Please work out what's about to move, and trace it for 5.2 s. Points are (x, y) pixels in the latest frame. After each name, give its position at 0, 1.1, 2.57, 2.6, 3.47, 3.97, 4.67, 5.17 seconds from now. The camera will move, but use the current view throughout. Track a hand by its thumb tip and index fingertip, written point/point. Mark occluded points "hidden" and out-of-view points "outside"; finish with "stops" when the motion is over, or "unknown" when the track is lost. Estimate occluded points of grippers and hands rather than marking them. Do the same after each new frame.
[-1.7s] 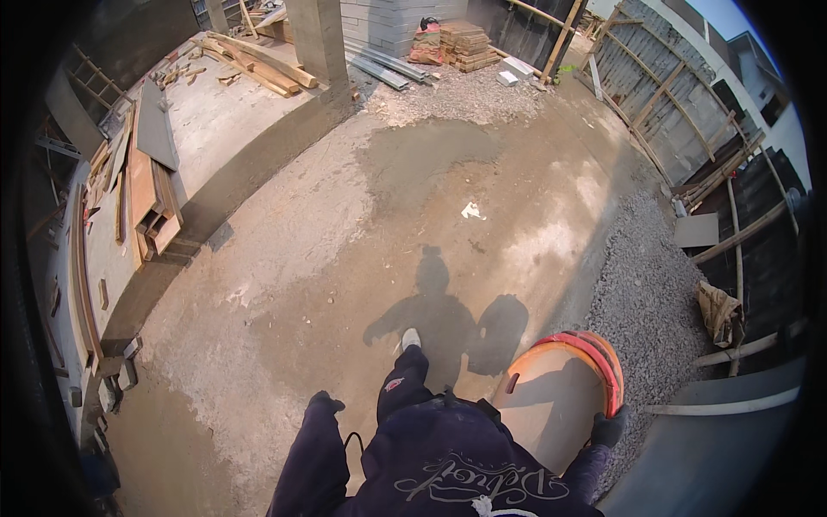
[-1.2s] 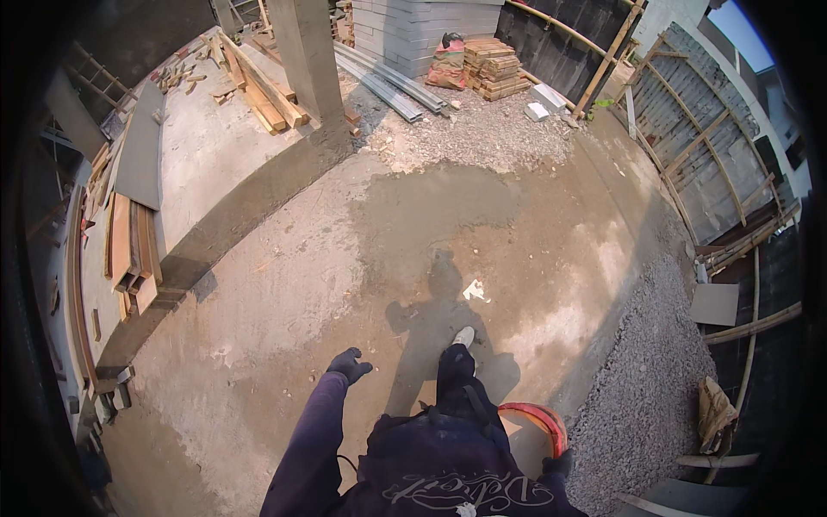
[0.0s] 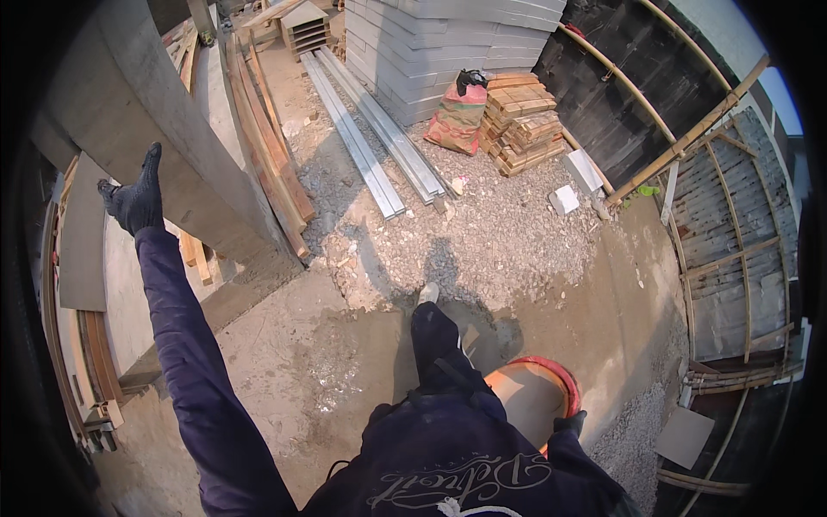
orange plastic bucket stack: (531, 401) (451, 73) hidden hidden hidden hidden hidden hidden
left hand: (158, 151)/(105, 183) (251, 158)/(222, 184) (573, 285)/(576, 294) (572, 289)/(576, 298) (551, 429)/(556, 423) outside outside outside
right hand: (557, 418)/(577, 411) (475, 105)/(474, 95) (465, 229)/(460, 224) (465, 234)/(459, 231) outside (403, 504)/(406, 497) outside outside

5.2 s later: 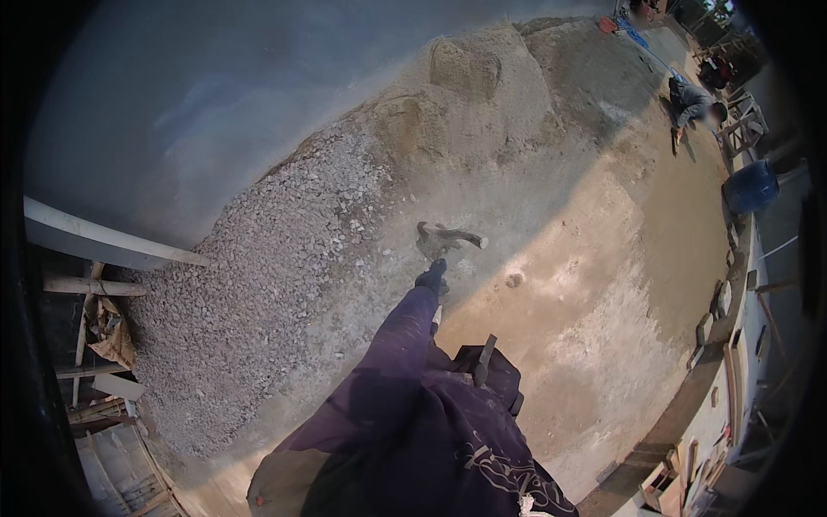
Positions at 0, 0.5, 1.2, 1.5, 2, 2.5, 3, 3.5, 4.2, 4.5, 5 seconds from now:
hoe with wooden handle: (450, 235) (451, 239) (528, 125) (585, 82) (624, 78) (619, 50) (605, 28) (577, 60) (563, 46) (520, 60) (537, 71)
left hand: (439, 263)/(440, 275) (449, 215)/(456, 221) (552, 108)/(551, 112) (610, 75)/(604, 80) (617, 63)/(611, 61) (622, 68)/(612, 67) (611, 50)/(605, 54) (604, 54)/(605, 59) (615, 34)/(615, 43) (561, 39)/(562, 49) (551, 33)/(555, 39)
right hand: (507, 416)/(509, 422) (578, 334)/(578, 340) (629, 155)/(630, 162) (631, 109)/(629, 116) (636, 60)/(632, 63) (624, 23)/(620, 24) (600, 28)/(599, 29) (579, 55)/(582, 57) (576, 30)/(578, 34) (558, 51)/(551, 52) (554, 60)/(551, 62)

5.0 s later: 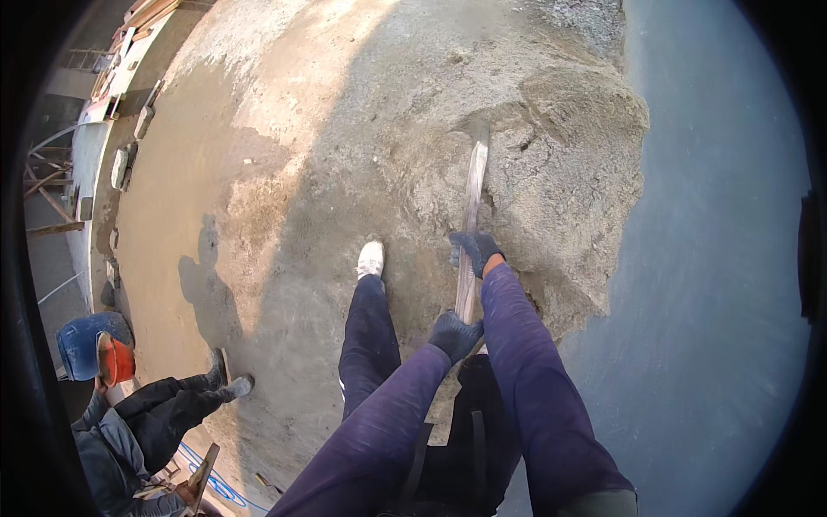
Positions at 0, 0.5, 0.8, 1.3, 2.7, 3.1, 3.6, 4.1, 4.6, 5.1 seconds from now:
hoe with wooden handle: (470, 220) (479, 359) (527, 330) (493, 189) (471, 360) (473, 345) (517, 78) (496, 143) (485, 226) (472, 355)
left hand: (486, 322)/(462, 328) (466, 466)/(447, 459) (463, 445)/(452, 435) (505, 268)/(492, 273) (485, 350)/(475, 352) (498, 379)/(489, 377) (524, 122)/(498, 94) (493, 189)/(471, 170) (503, 243)/(482, 240) (493, 380)/(485, 382)
right hand: (451, 236)/(452, 241) (453, 393)/(461, 388) (472, 373)/(479, 372) (473, 210)/(489, 209) (451, 464)/(462, 459) (431, 465)/(443, 465) (468, 168)/(479, 176) (456, 214)/(466, 223) (466, 327)/(478, 326) (438, 467)/(449, 469)

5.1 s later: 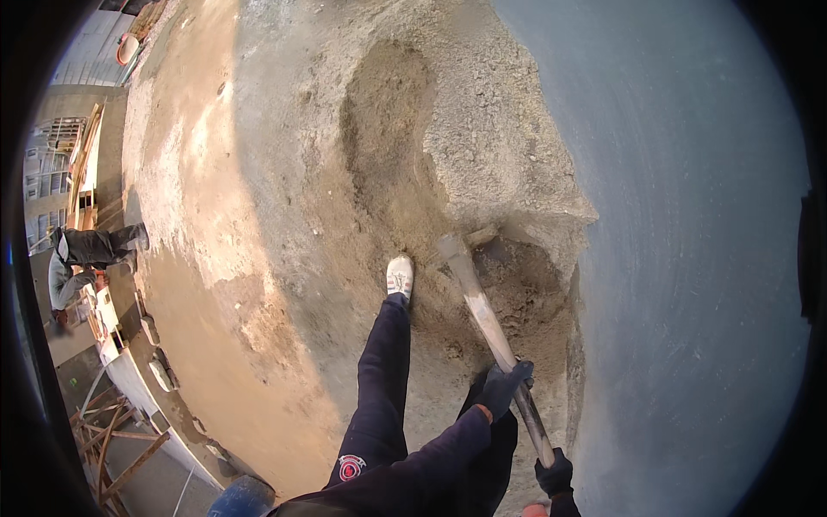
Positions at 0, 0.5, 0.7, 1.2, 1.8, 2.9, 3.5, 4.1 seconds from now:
hoe with wooden handle: (498, 343) (337, 22) (340, 38) (379, 159) (461, 297) (349, 76) (378, 163) (474, 303)
left hand: (524, 360)/(520, 365) (375, 44)/(343, 43) (372, 81)/(332, 65) (414, 223)/(370, 196) (468, 275)/(465, 279) (380, 112)/(355, 92) (411, 229)/(365, 198) (468, 272)/(468, 281)
right hand: (533, 456)/(545, 451) (355, 147)/(377, 140) (341, 113)/(354, 111) (386, 255)/(400, 251) (520, 396)/(530, 384) (352, 128)/(363, 118) (388, 258)/(397, 244) (536, 398)/(545, 388)

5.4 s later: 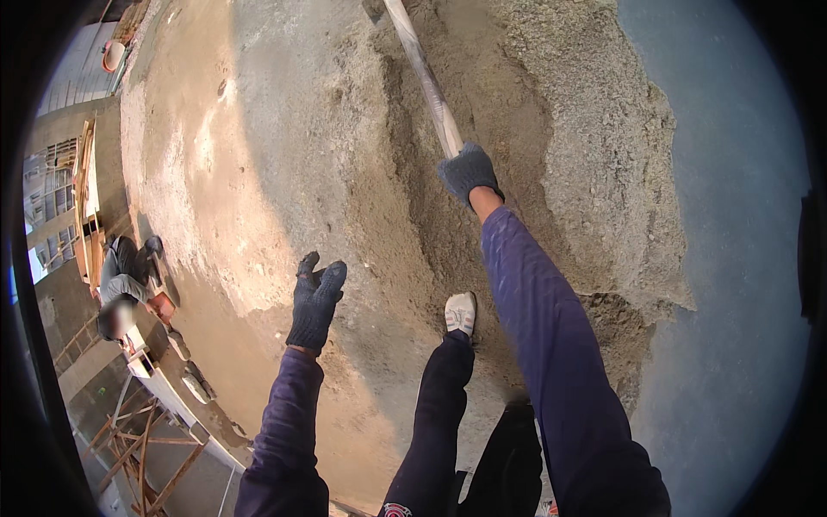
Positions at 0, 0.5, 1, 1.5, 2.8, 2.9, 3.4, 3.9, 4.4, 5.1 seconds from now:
hoe with wooden handle: (421, 71) (470, 210) (519, 350) (591, 403) (416, 74) (426, 97) (462, 239) (506, 364) (590, 427) (455, 279)
left hand: (342, 261)/(320, 249) (494, 209)/(449, 193) (529, 325)/(517, 327) (622, 446)/(614, 446) (459, 436)/(437, 414) (458, 434)/(434, 412) (495, 272)/(443, 248) (524, 356)/(497, 340) (608, 457)/(609, 451) (483, 289)/(452, 268)
right hand: (438, 165)/(453, 157) (484, 338)/(495, 328) (553, 430)/(562, 422) (598, 493)/(606, 490) (438, 150)/(450, 147) (450, 194)/(461, 192) (467, 364)/(485, 353) (522, 450)/(534, 439) (595, 499)/(603, 496) (454, 381)/(470, 372)

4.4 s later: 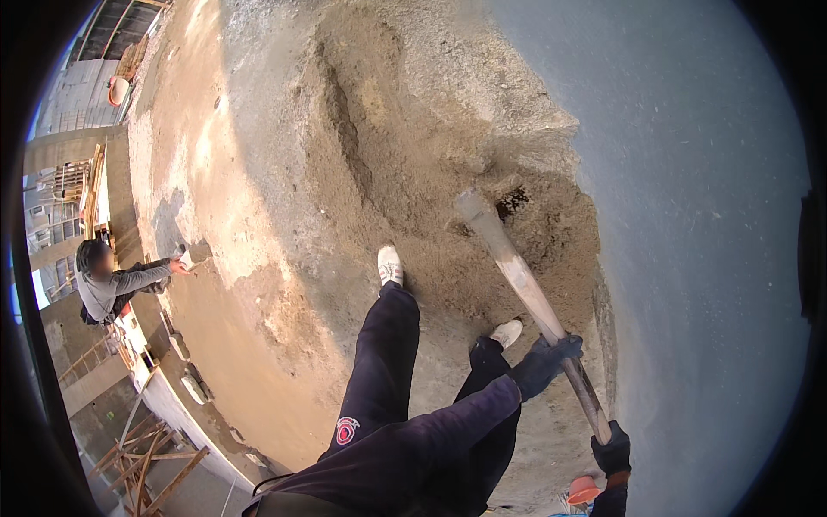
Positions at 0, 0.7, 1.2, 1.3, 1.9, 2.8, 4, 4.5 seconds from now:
hoe with wooden handle: (543, 317) (359, 165) (433, 292) (451, 300) (523, 344) (416, 291) (415, 301) (465, 356)
left hand: (567, 335)/(570, 335) (386, 174)/(368, 172) (457, 302)/(440, 303) (460, 278)/(455, 284) (557, 379)/(557, 379) (445, 313)/(420, 304) (434, 291)/(426, 293) (479, 343)/(468, 344)
right hand: (591, 434)/(601, 429) (363, 247)/(380, 242) (462, 390)/(475, 381) (496, 386)/(507, 374) (580, 457)/(591, 452) (437, 392)/(451, 385) (443, 404)/(458, 399) (501, 435)/(510, 426)

